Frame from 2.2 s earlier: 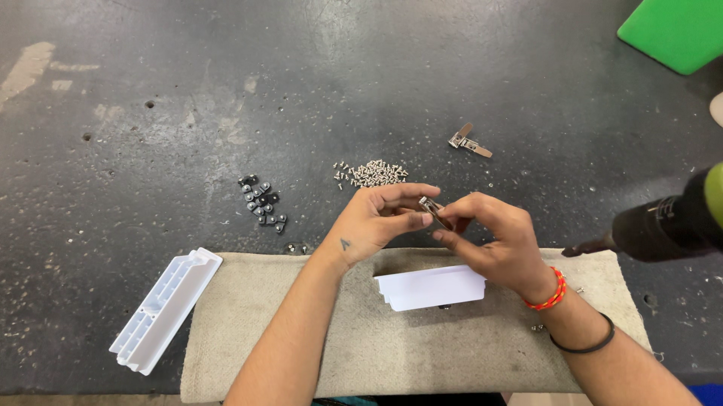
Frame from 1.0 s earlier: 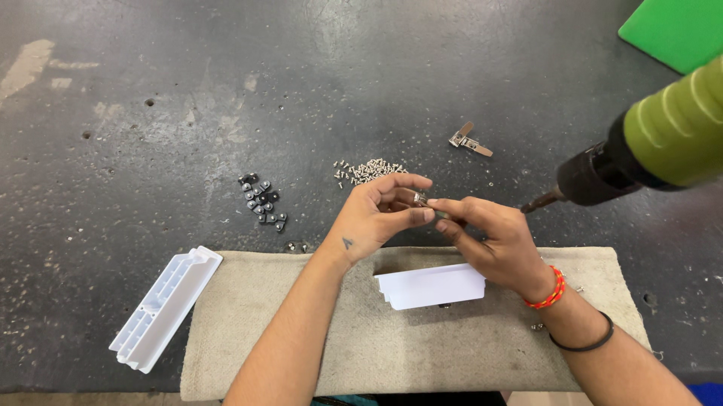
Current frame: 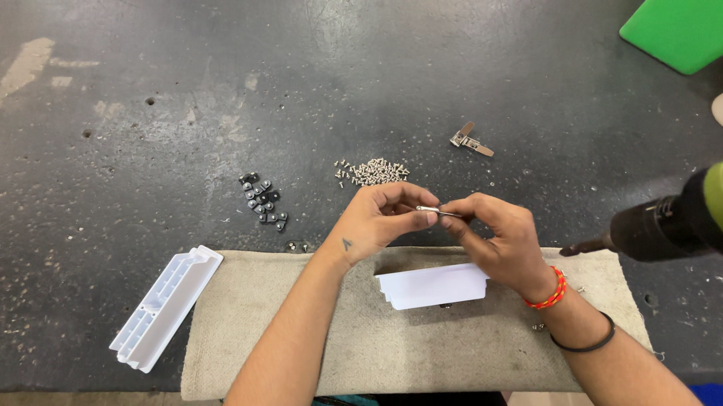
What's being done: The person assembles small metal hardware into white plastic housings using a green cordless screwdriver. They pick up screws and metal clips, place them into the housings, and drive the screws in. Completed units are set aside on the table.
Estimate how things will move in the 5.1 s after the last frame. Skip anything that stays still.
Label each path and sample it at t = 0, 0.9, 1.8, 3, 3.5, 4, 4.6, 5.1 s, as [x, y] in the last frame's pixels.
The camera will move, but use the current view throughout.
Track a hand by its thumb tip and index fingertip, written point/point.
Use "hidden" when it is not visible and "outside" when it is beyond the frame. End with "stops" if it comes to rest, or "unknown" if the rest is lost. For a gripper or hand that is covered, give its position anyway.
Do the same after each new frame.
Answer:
metal latch clip: [436, 211] [443, 214] [438, 213] [437, 224] [430, 216] [432, 221] [442, 274] [506, 255]
left hand: [434, 218]/[435, 206] [430, 213]/[427, 209] [432, 220]/[427, 212] [436, 232]/[432, 224] [426, 225]/[422, 216] [429, 231]/[426, 222] [434, 284]/[432, 272] [424, 324]/[433, 265]
right hand: [444, 223]/[444, 212] [444, 224]/[445, 219] [446, 222]/[444, 209] [532, 312]/[519, 300] unknown

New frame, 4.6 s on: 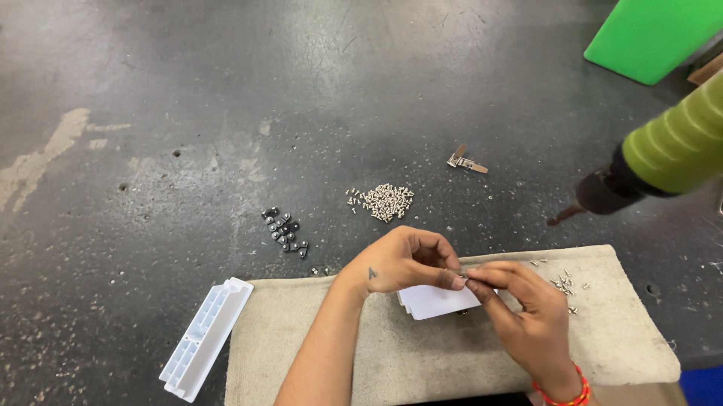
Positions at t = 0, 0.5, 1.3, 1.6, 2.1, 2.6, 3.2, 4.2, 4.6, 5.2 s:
white plastic housing: [438, 300] [457, 291] [438, 253] [426, 243] [450, 258] [454, 261] [458, 261] [457, 263] [459, 266] [457, 277]
metal latch clip: [465, 275] [521, 255] [521, 258] [511, 252] [466, 254] [471, 263] [509, 267] [470, 269] [474, 270] [470, 282]
left hand: [460, 285]/[455, 275] [453, 326]/[454, 271] [466, 276]/[460, 202] [474, 257]/[435, 217] [491, 288]/[459, 236] [481, 286]/[480, 240] [490, 275]/[484, 221] [494, 292]/[481, 232] [502, 289]/[473, 228] [485, 289]/[466, 237]
right hand: [479, 284]/[479, 269] [526, 266]/[527, 255] [530, 269]/[529, 258] [526, 269]/[523, 253] [485, 271]/[485, 255] [489, 284]/[492, 264] [536, 276]/[527, 263] [474, 238]/[466, 237] [470, 238]/[462, 239] [474, 254]/[478, 249]

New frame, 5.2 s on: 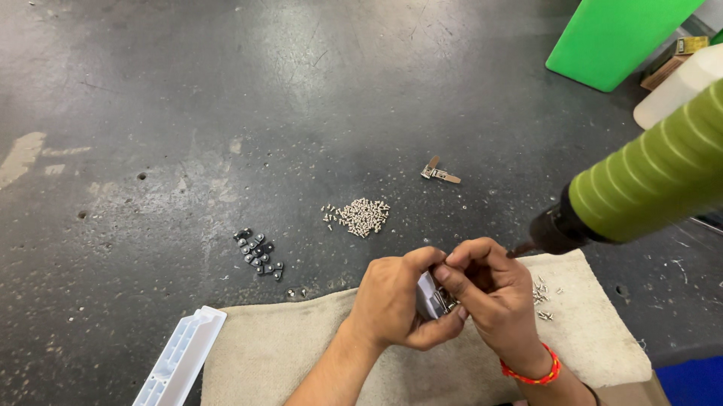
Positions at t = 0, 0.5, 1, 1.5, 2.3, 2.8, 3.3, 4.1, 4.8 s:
white plastic housing: [432, 297] [420, 284] [439, 355] [439, 358] [434, 354] [439, 357] stops
metal latch clip: [445, 300] [432, 285] [459, 375] [455, 373] [451, 377] [455, 375] [452, 379] [454, 375] [457, 369]
left hand: [460, 307]/[438, 256] [452, 301]/[424, 258] [476, 376]/[447, 324] [483, 375]/[445, 328] [478, 374]/[437, 334] [484, 377]/[438, 331] [480, 379]/[437, 330] [484, 379]/[441, 326] [484, 371]/[443, 322]
right hand: [448, 270]/[452, 266] [451, 325]/[450, 279] [434, 367]/[432, 315] [442, 366]/[429, 324] [389, 223]/[392, 220] [387, 226]/[390, 224] [394, 230]/[393, 225] [484, 394]/[471, 371] [475, 367]/[471, 356]

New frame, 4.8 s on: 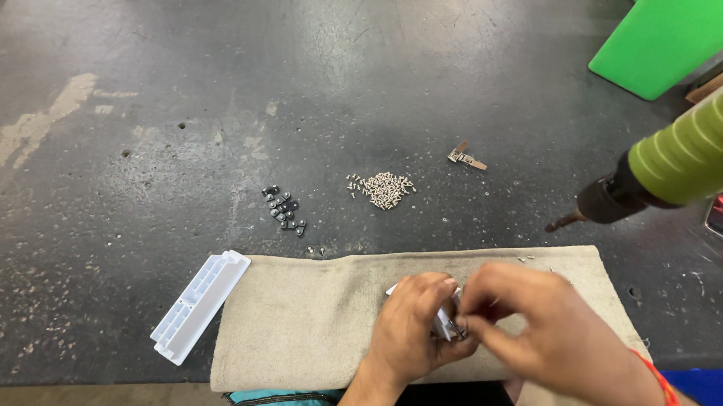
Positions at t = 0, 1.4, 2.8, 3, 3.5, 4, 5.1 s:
white plastic housing: [441, 316] [448, 314] [447, 314] [448, 313] [448, 310] stops
metal latch clip: [455, 328] [462, 326] [461, 324] [462, 322] [462, 321] stops
green electric screwdriver: [672, 161] [672, 161] [685, 357] [675, 347] [666, 342] [649, 339] [627, 325]
left hand: [480, 336]/[449, 282] [491, 333]/[452, 282] [485, 329]/[448, 282] [489, 329]/[450, 281] [492, 328]/[453, 280] [492, 329]/[453, 279] [496, 322]/[455, 275]
right hand: [473, 328]/[470, 318] [478, 333]/[482, 321] [688, 360]/[707, 313] [662, 348]/[682, 315] [663, 346]/[684, 315] [639, 339]/[665, 299] [611, 325]/[651, 297]

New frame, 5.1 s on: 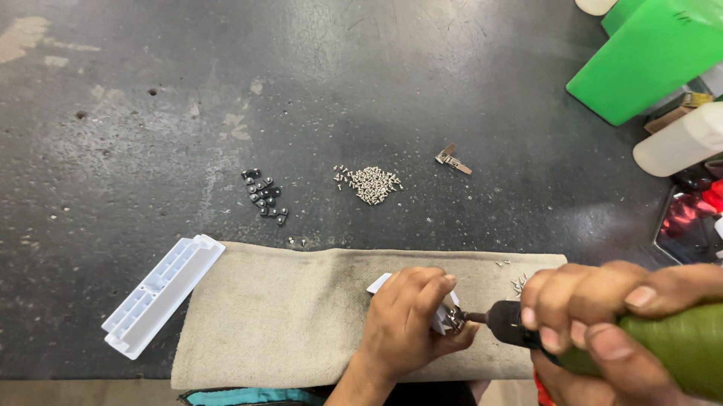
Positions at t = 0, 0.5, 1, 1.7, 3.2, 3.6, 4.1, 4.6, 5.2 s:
white plastic housing: [438, 307] [433, 300] [429, 297] [449, 321] [435, 303] stops
metal latch clip: [454, 320] [451, 326] [445, 324] [464, 365] hidden hidden hidden hidden hidden
metal latch clip: hidden hidden hidden [469, 310] [479, 346] [479, 364] [477, 375] [482, 374] [474, 353]
green electric screwdriver: [638, 338] [621, 331] [617, 305] [708, 96] stops
left hand: [482, 326]/[448, 277] [482, 330]/[449, 281] [481, 334]/[443, 278] [482, 364]/[454, 326] [487, 368]/[494, 359] [487, 385]/[488, 377] [486, 399]/[488, 393] [486, 399]/[487, 391] [485, 380]/[487, 357]
right hand: [607, 335]/[647, 310] [595, 333]/[630, 293] [696, 315]/[673, 242] [501, 317]/[486, 293] [498, 353]/[465, 331] [484, 360]/[459, 343] [489, 373]/[465, 361] [497, 369]/[473, 361] [468, 335]/[452, 332]

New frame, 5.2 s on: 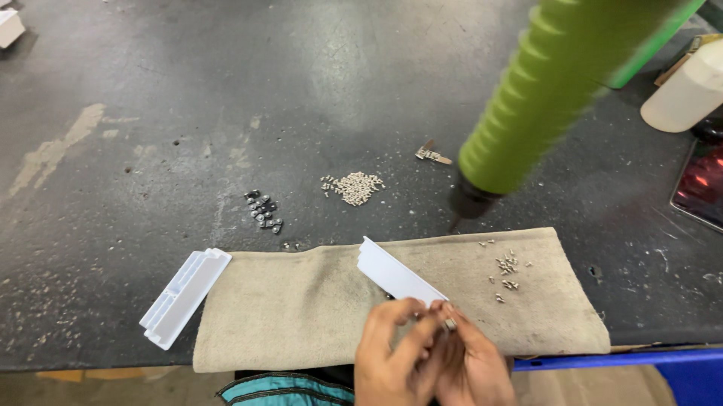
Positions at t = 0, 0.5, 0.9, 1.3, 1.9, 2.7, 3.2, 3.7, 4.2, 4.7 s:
white plastic housing: [399, 274] [399, 274] [396, 278] [417, 294] [412, 309] [381, 253] [376, 269] [384, 266] [395, 272] [381, 265]
metal latch clip: [447, 323] [267, 268] [299, 245] [276, 287] [266, 333] [267, 292] [267, 273] [281, 278] stops
left hand: [443, 341]/[436, 317] [279, 261]/[281, 259] [307, 247]/[299, 245] [285, 284]/[274, 278] [279, 316]/[266, 296] [289, 254]/[270, 236] [290, 272]/[266, 248] [249, 343]/[183, 273] [335, 311]/[266, 248] [218, 360]/[133, 289]
right hand: [454, 311]/[435, 309] [557, 244]/[538, 223] [419, 310]/[433, 278] [432, 304]/[445, 283] [433, 310]/[439, 302] [396, 270]/[411, 249] [385, 295]/[406, 277] [396, 296]/[411, 272] [409, 305]/[419, 278] [400, 296]/[411, 270]

